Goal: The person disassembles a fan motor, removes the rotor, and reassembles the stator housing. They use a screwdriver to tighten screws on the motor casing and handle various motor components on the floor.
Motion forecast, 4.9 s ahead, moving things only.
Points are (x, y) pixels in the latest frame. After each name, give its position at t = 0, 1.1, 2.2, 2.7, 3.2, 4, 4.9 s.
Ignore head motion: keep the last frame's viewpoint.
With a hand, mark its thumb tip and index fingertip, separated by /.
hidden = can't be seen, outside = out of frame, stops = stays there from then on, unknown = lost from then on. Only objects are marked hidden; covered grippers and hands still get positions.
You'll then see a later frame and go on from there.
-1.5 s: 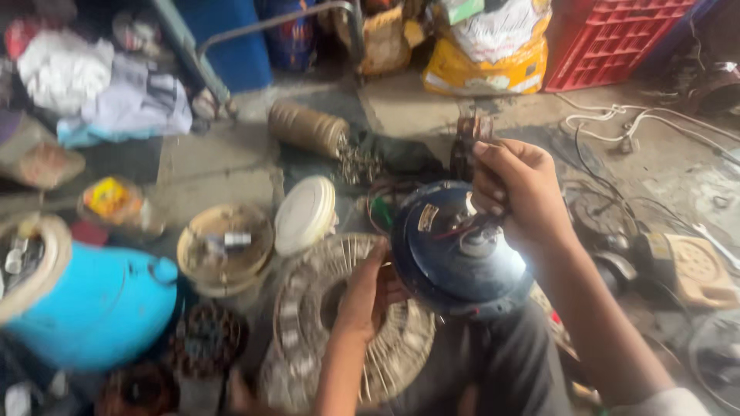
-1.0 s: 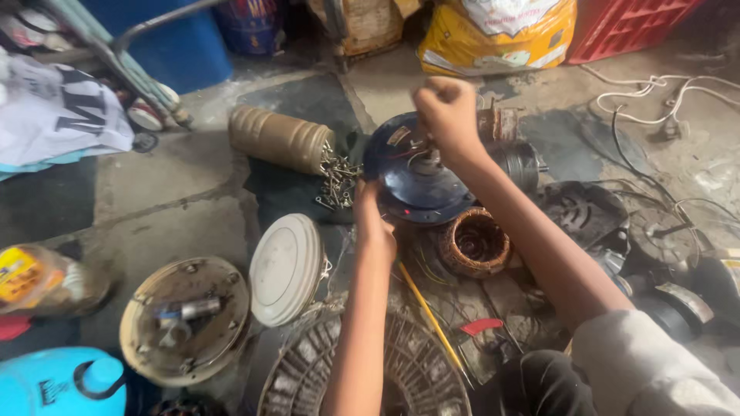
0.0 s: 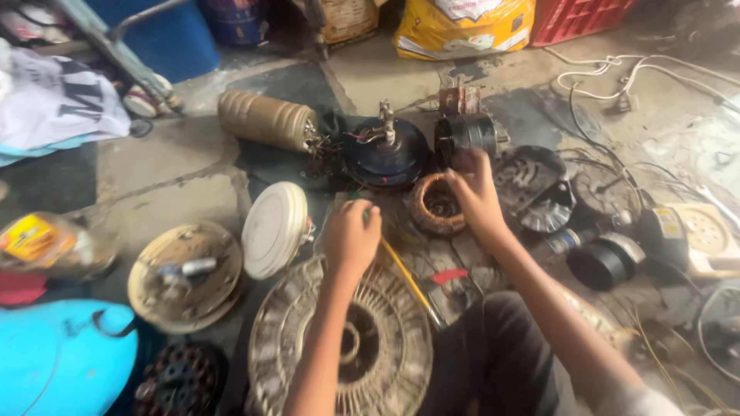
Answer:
copper-wound fan stator with shaft: hidden hidden outside outside (513, 324) (566, 302) (384, 410)
left hand: (375, 209)/(370, 207) (254, 320)/(253, 318) outside outside outside/(499, 383) (466, 210)/(441, 172) (349, 370)/(393, 334)
right hand: (452, 176)/(466, 153) (385, 181)/(397, 151) outside outside (548, 316)/(541, 325) (595, 303)/(590, 299) outside/(388, 398)

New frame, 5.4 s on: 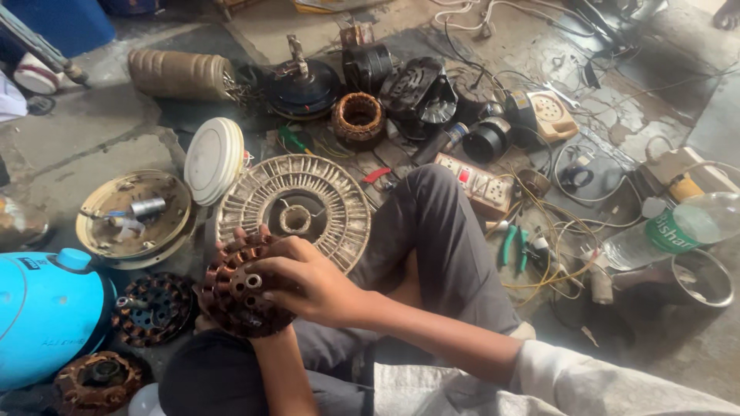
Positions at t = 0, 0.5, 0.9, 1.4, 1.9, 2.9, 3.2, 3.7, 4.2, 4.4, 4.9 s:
copper-wound fan stator with shaft: (247, 287) (250, 276) (252, 272) (247, 271) (248, 272) (258, 280) (296, 277) (318, 256) (302, 246) (308, 242) (311, 239)
left hand: (204, 268)/(229, 225) (195, 291)/(210, 249) (196, 285)/(212, 242) (192, 290)/(206, 247) (196, 288)/(210, 248) (201, 289)/(220, 242) (246, 271)/(275, 240) (309, 267)/(308, 246) (301, 271)/(264, 254) (304, 257)/(268, 239) (325, 235)/(297, 212)
right hand: (268, 303)/(250, 268) (316, 314)/(298, 272) (313, 340)/(289, 285) (313, 322)/(295, 265) (319, 261)/(312, 222) (272, 260)/(267, 242) (293, 253)/(297, 233) (325, 219)/(337, 196) (342, 196)/(331, 188) (333, 219)/(324, 211) (319, 219)/(310, 214)

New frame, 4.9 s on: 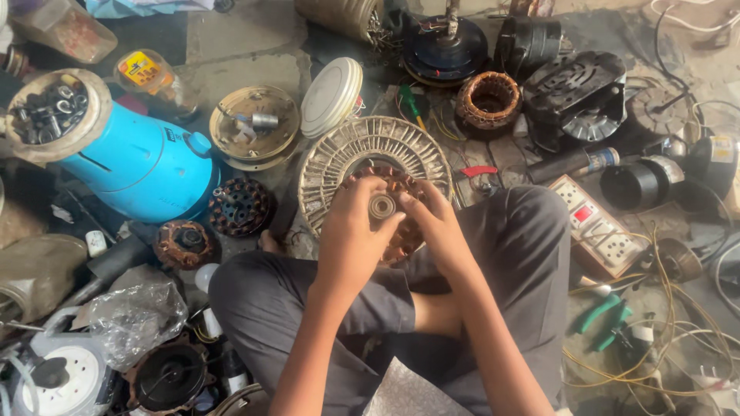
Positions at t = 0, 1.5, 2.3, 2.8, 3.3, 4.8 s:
copper-wound fan stator with shaft: (387, 214) (381, 208) (373, 218) (353, 227) (345, 236) outside
left hand: (400, 218)/(382, 185) (354, 243)/(327, 192) (327, 231)/(323, 198) (329, 248)/(289, 223) (362, 249)/(320, 216) outside
right hand: (404, 198)/(399, 189) (409, 195)/(409, 186) (400, 201)/(400, 187) (371, 211)/(380, 189) (362, 221)/(370, 196) outside

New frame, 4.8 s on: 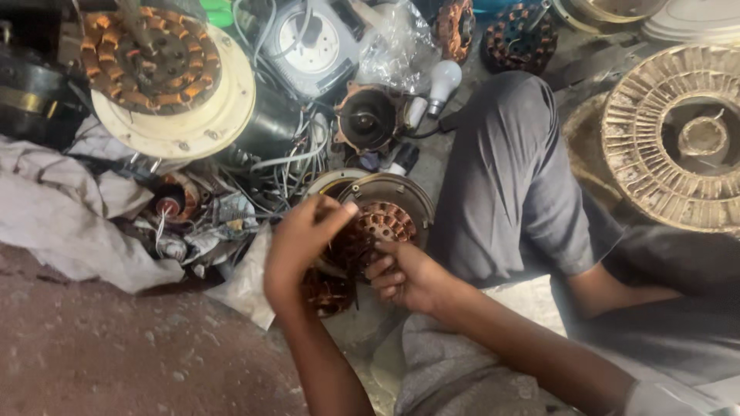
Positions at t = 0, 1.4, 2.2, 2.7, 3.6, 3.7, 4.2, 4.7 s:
copper-wound fan stator with shaft: (372, 237) (373, 222) (370, 224) (370, 228) (370, 229) (369, 230) (367, 227) (346, 226)
left hand: (349, 211)/(335, 213) (348, 202)/(340, 189) (347, 197)/(340, 185) (348, 201)/(342, 191) (354, 225)/(346, 176) (373, 251)/(347, 172) (392, 232)/(339, 180) (360, 228)/(307, 203)
right hand: (377, 248)/(384, 255) (541, 247)/(488, 243) (647, 268)/(604, 241) (637, 274)/(595, 244) (628, 268)/(596, 245) (626, 266)/(597, 244) (622, 262)/(594, 242) (622, 257)/(596, 242)

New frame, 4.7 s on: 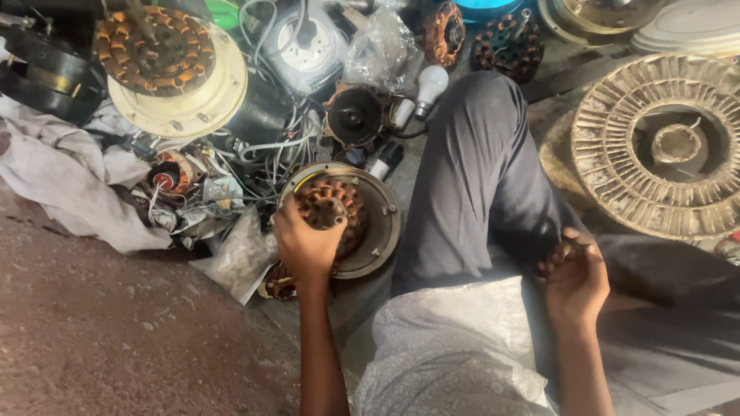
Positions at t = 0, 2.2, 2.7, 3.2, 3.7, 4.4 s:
left hand: (344, 218)/(293, 193) (574, 152)/(556, 122) (660, 171)/(681, 146) (641, 173)/(668, 160) (666, 178)/(661, 176) (689, 181)/(677, 178)
right hand: (595, 250)/(572, 236) (717, 229)/outside (731, 221)/outside outside stops

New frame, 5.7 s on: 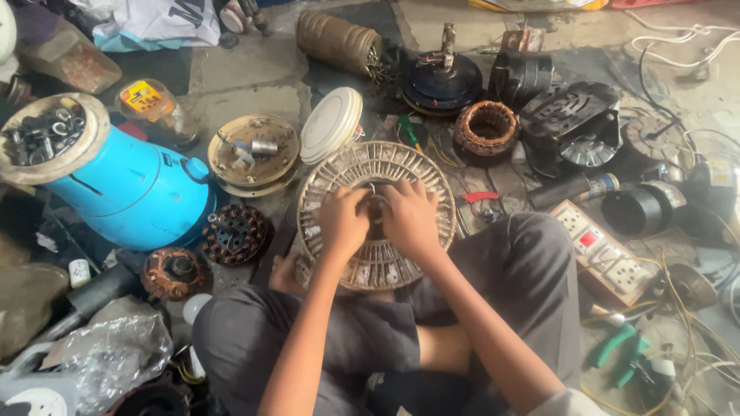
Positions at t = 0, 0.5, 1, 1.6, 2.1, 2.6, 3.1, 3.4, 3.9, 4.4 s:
left hand: (366, 205)/(368, 191) (364, 201)/(364, 194) (366, 203)/(363, 191) (366, 196)/(368, 192) (368, 201)/(369, 191) (362, 198)/(361, 197) (365, 199)/(361, 200) (367, 189)/(355, 197) (349, 189)/(344, 201) (339, 188)/(338, 188)
right hand: (386, 205)/(382, 191) (389, 204)/(389, 190) (382, 206)/(383, 193) (377, 208)/(382, 197) (375, 207)/(382, 198) (372, 205)/(377, 195) (376, 205)/(388, 201) (378, 203)/(388, 201) (381, 203)/(395, 198) (387, 192)/(395, 182)

